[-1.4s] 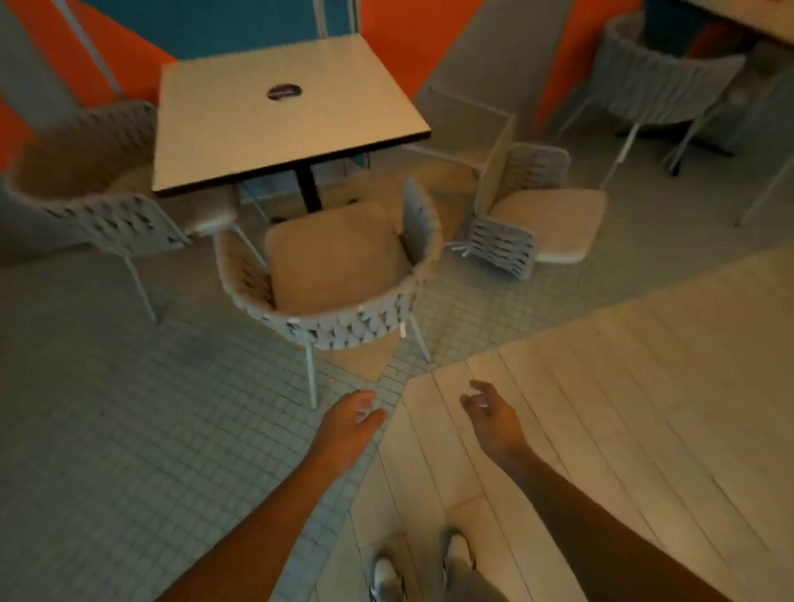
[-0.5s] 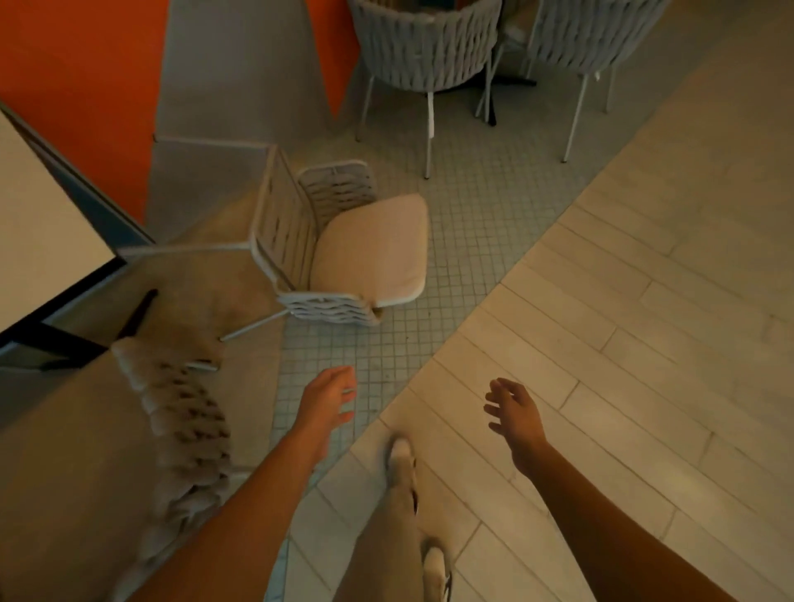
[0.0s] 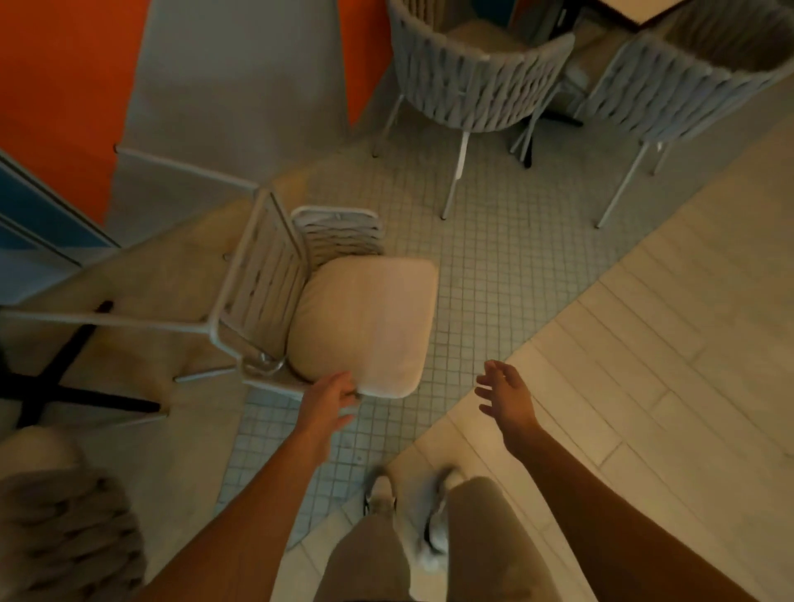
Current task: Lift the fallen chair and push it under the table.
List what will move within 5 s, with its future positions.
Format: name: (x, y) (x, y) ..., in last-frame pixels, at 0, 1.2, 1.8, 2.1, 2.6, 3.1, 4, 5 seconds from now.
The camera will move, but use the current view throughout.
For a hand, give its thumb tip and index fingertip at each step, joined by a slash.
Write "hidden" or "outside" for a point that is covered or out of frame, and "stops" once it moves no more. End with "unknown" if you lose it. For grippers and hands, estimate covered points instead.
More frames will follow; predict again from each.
woven gray armchair: (279, 292) (279, 292) (279, 292) (279, 292) (279, 292) (279, 292) (326, 310) (300, 218)
beige seat cushion: (366, 323) (366, 323) (371, 312) (334, 287) (271, 272) (271, 275) (254, 301) (225, 215)
left hand: (346, 374)/(350, 375) (377, 341)/(378, 340) (394, 380)/(397, 388) (325, 348)/(324, 358) (228, 321)/(231, 345) (344, 344)/(345, 352) (360, 369)/(361, 383) (307, 291)/(318, 309)
right hand: (490, 362)/(484, 362) (401, 257)/(402, 258) (414, 255)/(415, 257) (361, 210)/(359, 220) (271, 186)/(283, 201) (378, 250)/(386, 257) (371, 275)/(376, 278) (343, 165)/(348, 166)

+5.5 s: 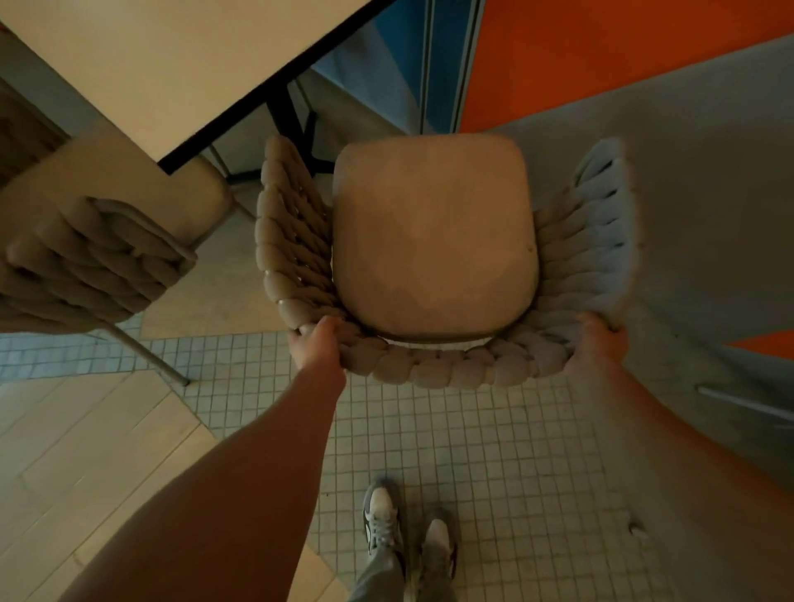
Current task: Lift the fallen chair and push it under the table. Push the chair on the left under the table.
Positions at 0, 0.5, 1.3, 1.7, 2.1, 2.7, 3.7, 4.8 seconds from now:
woven gray armchair: (440, 310) (434, 293) (476, 244) (469, 225) (512, 208) (521, 203) (504, 200) outside
beige seat cushion: (434, 236) (430, 222) (448, 182) (432, 171) (460, 167) (464, 165) (448, 162) (223, 92)
left hand: (336, 319)/(311, 315) (300, 259)/(271, 274) (361, 255)/(340, 267) (347, 246)/(331, 252) (404, 259)/(387, 265) (415, 255)/(400, 266) (398, 248)/(384, 254) (215, 242)/(214, 264)
right hand: (572, 310)/(595, 305) (572, 284)/(596, 290) (603, 203)/(609, 196) (577, 137)/(583, 141) (605, 112)/(611, 111) (600, 99)/(602, 97) (587, 95)/(591, 93) (412, 80)/(419, 85)

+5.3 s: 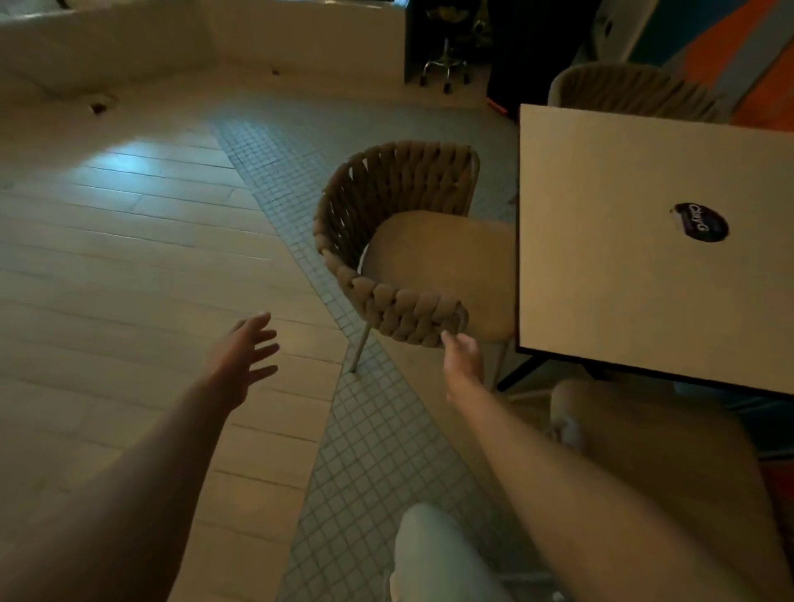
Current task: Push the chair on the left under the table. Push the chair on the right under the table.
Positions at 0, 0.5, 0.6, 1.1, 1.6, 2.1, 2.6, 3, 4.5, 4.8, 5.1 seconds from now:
woven gray armchair: (416, 254) (416, 254) (416, 254) (416, 254) (416, 254) (389, 230) (391, 223) (392, 214) (544, 80) stops
left hand: (268, 317)/(272, 319) (204, 161)/(211, 167) (204, 140)/(211, 149) (311, 106)/(313, 115) (369, 132)/(375, 135) (423, 148)/(429, 151) (420, 151)/(428, 155) (421, 151)/(429, 154) (461, 13)/(462, 24) outside/(504, 5) outside
right hand: (446, 329)/(452, 333) (367, 216)/(377, 229) (371, 204)/(378, 219) (383, 200)/(389, 212) (389, 217)/(398, 237) (354, 268)/(358, 291) (355, 267)/(361, 288) (355, 263)/(363, 283) (480, 69)/(485, 82) (533, 49)/(535, 63) (577, 49)/(577, 66)

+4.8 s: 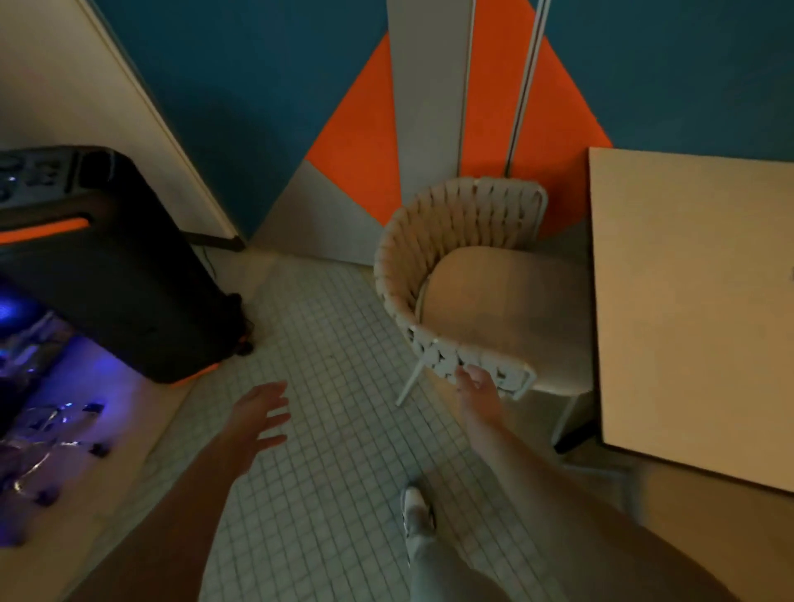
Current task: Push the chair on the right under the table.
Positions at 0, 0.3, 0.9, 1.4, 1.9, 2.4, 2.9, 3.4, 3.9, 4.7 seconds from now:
woven gray armchair: (484, 298) (484, 298) (484, 298) (484, 298) (451, 267) stops
left hand: (281, 389)/(283, 387) (283, 286)/(280, 289) (360, 168)/(362, 174) (438, 181)/(444, 180) (488, 183)/(500, 183) (492, 191)/(495, 191) stops
right hand: (455, 370)/(459, 368) (433, 293)/(440, 299) (449, 269)/(457, 282) (468, 263)/(479, 285) (468, 317)/(488, 343) (438, 331)/(437, 353) stops

